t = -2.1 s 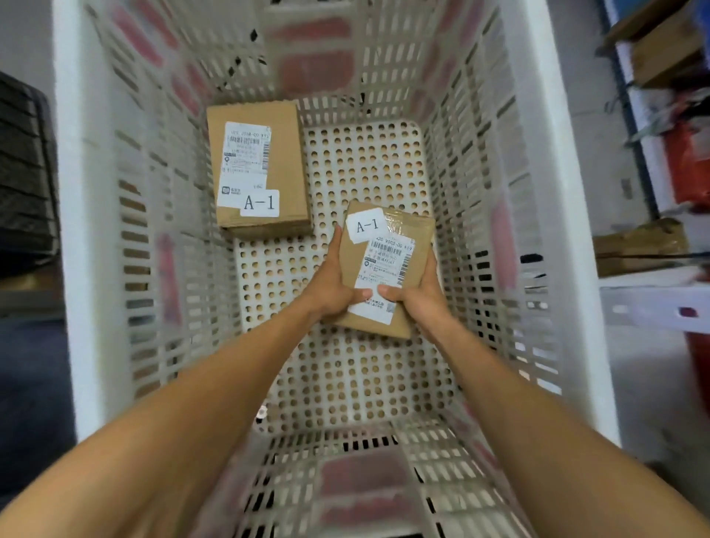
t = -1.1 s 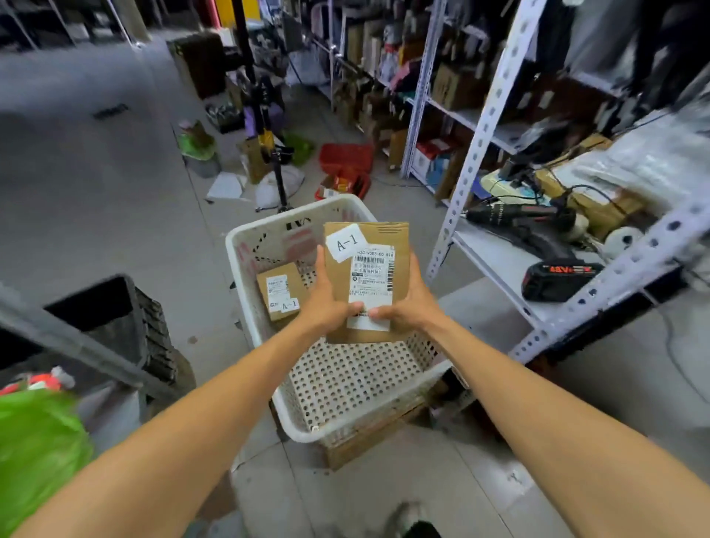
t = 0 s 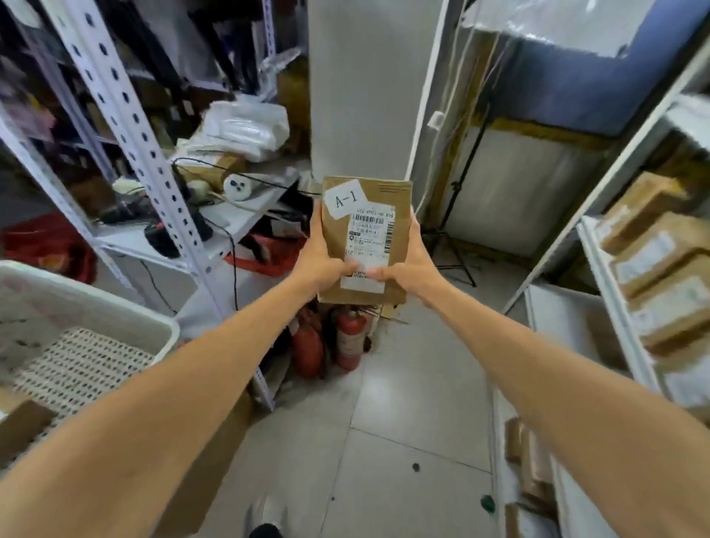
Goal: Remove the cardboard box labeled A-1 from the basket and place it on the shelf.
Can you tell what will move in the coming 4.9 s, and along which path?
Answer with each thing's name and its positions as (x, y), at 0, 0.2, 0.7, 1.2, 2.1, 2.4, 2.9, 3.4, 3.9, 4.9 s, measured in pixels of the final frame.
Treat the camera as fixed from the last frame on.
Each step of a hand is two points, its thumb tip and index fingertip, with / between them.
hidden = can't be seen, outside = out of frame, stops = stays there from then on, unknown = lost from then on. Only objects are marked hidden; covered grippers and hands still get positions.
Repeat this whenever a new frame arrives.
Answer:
cardboard box with tilted A-1 sticker: (365, 240) (437, 198) (547, 157) (634, 129) outside outside outside outside outside outside
left hand: (358, 265)/(316, 205) (426, 226)/(397, 160) (527, 182)/(524, 114) (606, 151)/(617, 113) outside outside outside outside outside (456, 148)/(452, 139)
right hand: (368, 279)/(405, 211) (432, 235)/(486, 173) (535, 192)/(615, 149) (616, 157)/(705, 125) outside outside outside outside outside (469, 143)/(468, 127)

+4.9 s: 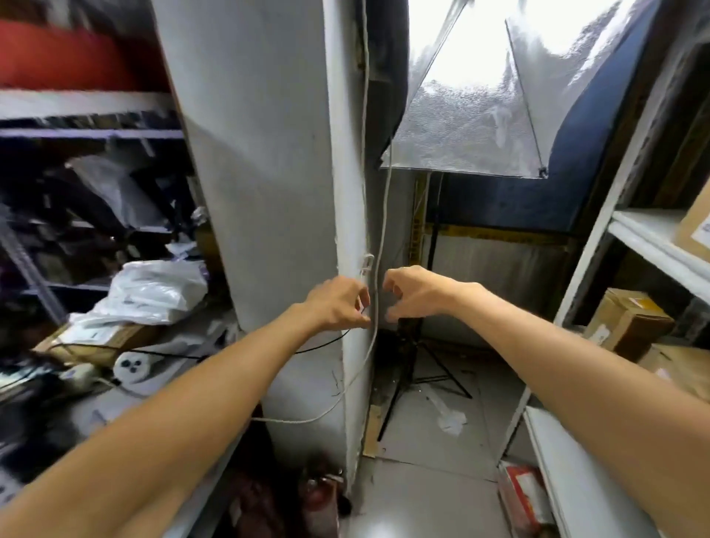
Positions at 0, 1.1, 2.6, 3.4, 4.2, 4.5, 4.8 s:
left hand: (371, 321)/(368, 306) outside outside outside outside outside outside
right hand: (384, 315)/(385, 290) outside outside outside outside outside outside

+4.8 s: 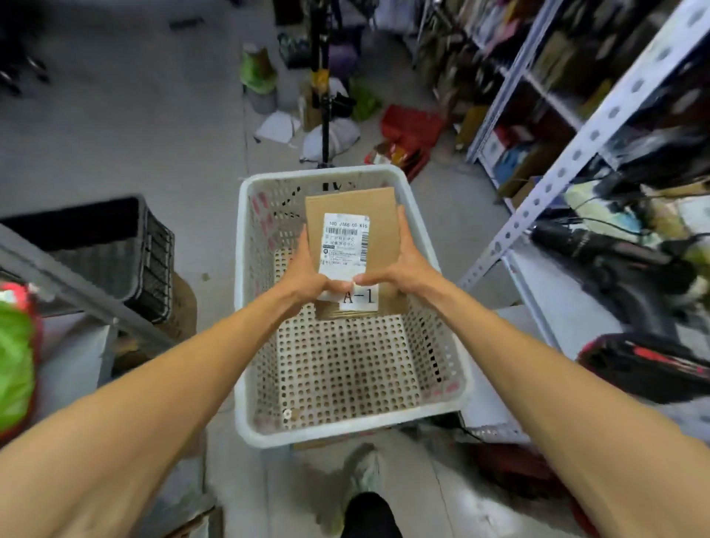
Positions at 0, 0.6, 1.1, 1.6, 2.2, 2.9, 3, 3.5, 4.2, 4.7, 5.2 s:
cardboard box with A-1 sticker at the bottom: (354, 252) (437, 379) (611, 530) outside hidden hidden hidden hidden hidden hidden hidden
left hand: (351, 297)/(324, 235) (408, 512)/(387, 342) outside/(606, 482) outside unknown
right hand: (354, 285)/(403, 210) (425, 521)/(529, 397) outside unknown

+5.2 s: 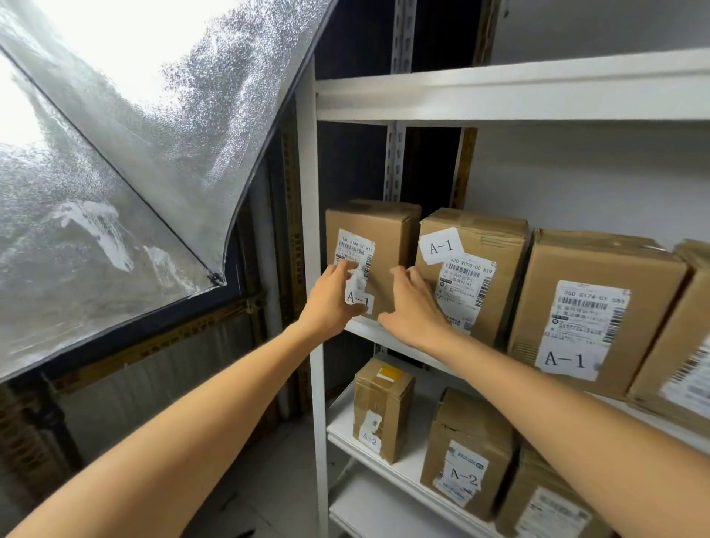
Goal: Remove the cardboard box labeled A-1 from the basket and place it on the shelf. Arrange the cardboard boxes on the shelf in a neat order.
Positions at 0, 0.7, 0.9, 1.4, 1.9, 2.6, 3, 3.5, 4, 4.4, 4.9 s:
left hand: (364, 305)/(357, 263) (529, 459)/(519, 421) (599, 524)/(583, 468) outside unknown
right hand: (380, 311)/(387, 274) (563, 499)/(573, 478) outside/(686, 523) outside unknown

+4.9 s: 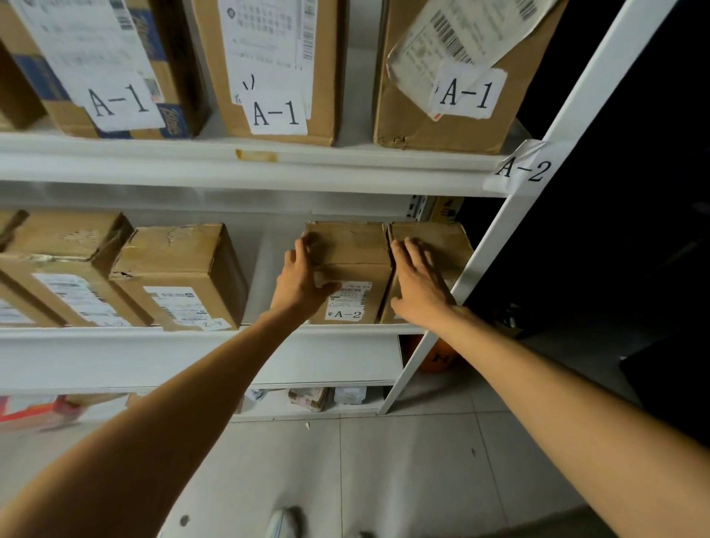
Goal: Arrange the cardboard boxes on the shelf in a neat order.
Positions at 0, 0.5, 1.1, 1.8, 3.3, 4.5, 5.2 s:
A-2 box with shiny taped corner: outside outside outside outside outside outside (83, 270)
A-2 box with torn top flap: (69, 268) (69, 268) (69, 268) (69, 268) (152, 272) (193, 271) (193, 271)
A-2 box with scuffed top: (181, 276) (184, 277) (199, 276) (269, 272) (275, 274) stops
left hand: (343, 285)/(310, 233) (219, 284)/(202, 227) (151, 305)/(131, 263) (228, 311)/(218, 265) (66, 304)/(77, 271) outside (2, 325)/(15, 283)
right hand: (394, 297)/(399, 235) (282, 289)/(287, 238) (179, 315)/(204, 260) (266, 306)/(291, 252) (141, 289)/(144, 247) outside (51, 280)/(34, 238)

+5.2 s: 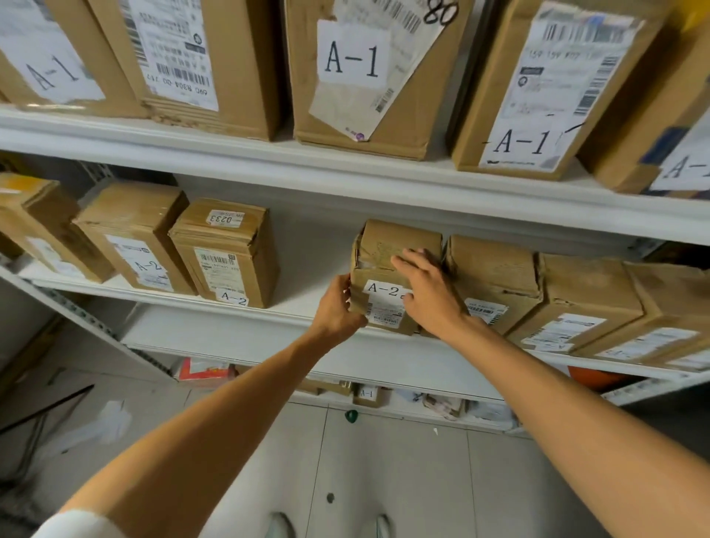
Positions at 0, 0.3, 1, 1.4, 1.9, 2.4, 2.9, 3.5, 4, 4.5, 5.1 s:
narrow A-2 box with yellow tape: (47, 227) (47, 227) (47, 227) (47, 227) (47, 227) (47, 227) (47, 227) (47, 227) (47, 227) (89, 228) (165, 246)
plain-topped A-2 cardboard box: (139, 236) (139, 236) (139, 236) (144, 233) (197, 240) (232, 249) (229, 251) (235, 245) stops
A-2 box with small white top label: (226, 253) (226, 253) (226, 253) (234, 256) (281, 265) (312, 269) (309, 270) (311, 263) stops
A-2 box with shiny taped corner: (394, 277) (395, 274) (412, 277) stops
left hand: (366, 325)/(356, 285) (356, 322)/(341, 279) (141, 238)/(72, 197) (167, 235)/(90, 207) (222, 246)/(150, 209) (259, 256)/(189, 216) (236, 265)/(226, 214) (121, 264)/(88, 208) outside (21, 220)/(4, 189) (110, 244)/(93, 207)
right hand: (409, 291)/(395, 250) (385, 288)/(378, 250) (204, 249)/(199, 203) (210, 257)/(196, 200) (265, 263)/(249, 210) (303, 271)/(283, 217) (303, 270)/(284, 221) (150, 264)/(153, 237) (33, 238)/(25, 211) (52, 231)/(45, 195) (129, 257)/(131, 214)

